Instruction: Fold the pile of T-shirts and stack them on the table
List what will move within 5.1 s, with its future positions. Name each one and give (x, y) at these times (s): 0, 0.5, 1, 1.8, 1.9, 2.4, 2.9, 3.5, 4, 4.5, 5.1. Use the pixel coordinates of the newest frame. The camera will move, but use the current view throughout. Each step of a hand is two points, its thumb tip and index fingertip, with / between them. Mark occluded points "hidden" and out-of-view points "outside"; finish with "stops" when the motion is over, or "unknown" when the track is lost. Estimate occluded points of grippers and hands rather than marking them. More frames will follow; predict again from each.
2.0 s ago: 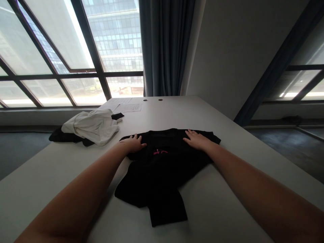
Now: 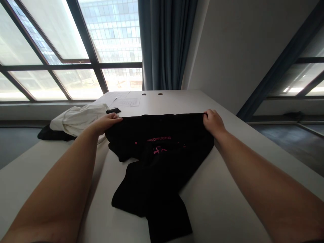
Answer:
black T-shirt with pink lettering: (159, 163) (160, 164) (161, 165) (161, 164) (161, 164) (162, 161) (159, 160) (162, 152) (163, 153) stops
left hand: (125, 119)/(118, 120) (127, 120)/(125, 115) (146, 132)/(141, 127) (147, 125)/(144, 119) (147, 124)/(144, 118) (147, 120)/(145, 115) (139, 116)/(137, 120) (137, 142)/(140, 133) (139, 145)/(143, 140) (139, 145)/(143, 140) (131, 145)/(136, 141)
right hand: (203, 116)/(201, 114) (202, 118)/(204, 115) (175, 132)/(177, 126) (180, 122)/(181, 118) (180, 120)/(181, 117) (179, 117)/(181, 114) (186, 123)/(185, 120) (215, 136)/(208, 130) (238, 124)/(234, 121) (229, 129)/(228, 127) (181, 140)/(176, 140)

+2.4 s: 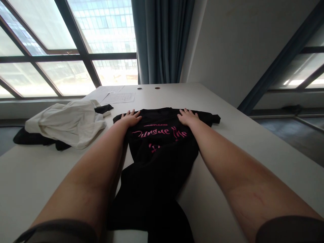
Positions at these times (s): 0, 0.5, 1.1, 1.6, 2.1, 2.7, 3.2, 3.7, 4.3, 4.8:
black T-shirt with pink lettering: (159, 162) (156, 162) (159, 154) (160, 155) (160, 155) (161, 158) (164, 156) (168, 160) (163, 170) (160, 182)
left hand: (142, 117)/(140, 112) (132, 113)/(131, 118) (129, 145)/(134, 134) (132, 148)/(137, 142) (133, 148)/(138, 142) (123, 147)/(129, 143) (113, 142)/(116, 141) (104, 142)/(108, 143) (114, 183)/(124, 183) (113, 182)/(109, 195)
right hand: (178, 114)/(180, 110) (185, 120)/(184, 117) (218, 135)/(210, 128) (244, 121)/(240, 117) (233, 127)/(231, 124) (180, 142)/(175, 141) (192, 179)/(188, 175) (242, 194)/(241, 190) (205, 186)/(198, 182) (222, 209)/(235, 209)

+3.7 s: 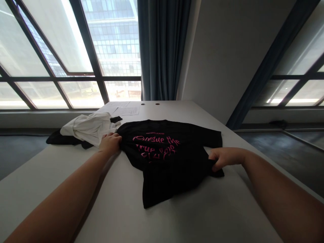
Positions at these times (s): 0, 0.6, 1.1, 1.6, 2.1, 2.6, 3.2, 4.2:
black T-shirt with pink lettering: (166, 155) (162, 158) (160, 165) (160, 166) (159, 166) (160, 167) (160, 169) (161, 172)
left hand: (118, 143)/(121, 144) (131, 164)/(136, 166) (131, 162)/(126, 175) (140, 198)/(144, 196) (139, 177)/(139, 177) (142, 203)/(151, 186) (144, 211)/(151, 198) (141, 184)/(143, 183)
right hand: (211, 172)/(213, 173) (189, 168)/(186, 168) (197, 179)/(207, 181) (189, 203)/(175, 193) (198, 180)/(184, 185) (206, 211)/(192, 208) (198, 210)/(194, 200) (193, 211)/(191, 212)

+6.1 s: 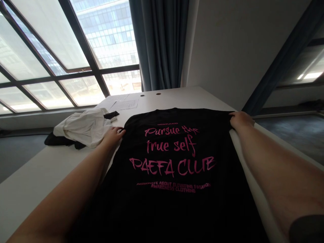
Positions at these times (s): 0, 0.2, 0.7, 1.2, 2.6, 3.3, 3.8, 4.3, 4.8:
left hand: (124, 131)/(123, 129) (122, 123)/(122, 125) (120, 119)/(116, 121) (121, 126)/(122, 124) (119, 117)/(116, 114) (133, 125)/(129, 121) (125, 121)/(119, 122) (143, 128)/(143, 122) (131, 165)/(139, 155)

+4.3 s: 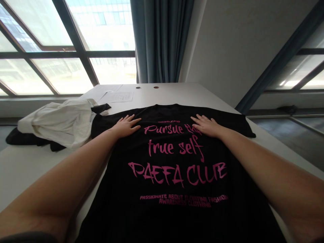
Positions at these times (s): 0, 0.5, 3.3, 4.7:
black T-shirt with pink lettering: (176, 169) (177, 178) (182, 169) (185, 169)
left hand: (140, 127)/(140, 119) (128, 176)/(137, 162) (153, 114)/(147, 109) (103, 121)/(103, 120)
right hand: (192, 124)/(190, 117) (212, 157)/(203, 150) (245, 111)/(244, 110) (197, 113)/(201, 111)

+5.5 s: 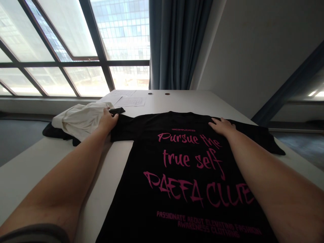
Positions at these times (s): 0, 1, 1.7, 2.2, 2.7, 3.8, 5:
black T-shirt with pink lettering: (193, 175) (193, 175) (194, 174) (195, 171) (196, 174) (187, 177) (189, 180)
left hand: (117, 115)/(109, 107) (124, 123)/(124, 122) (126, 121)/(123, 119) unknown

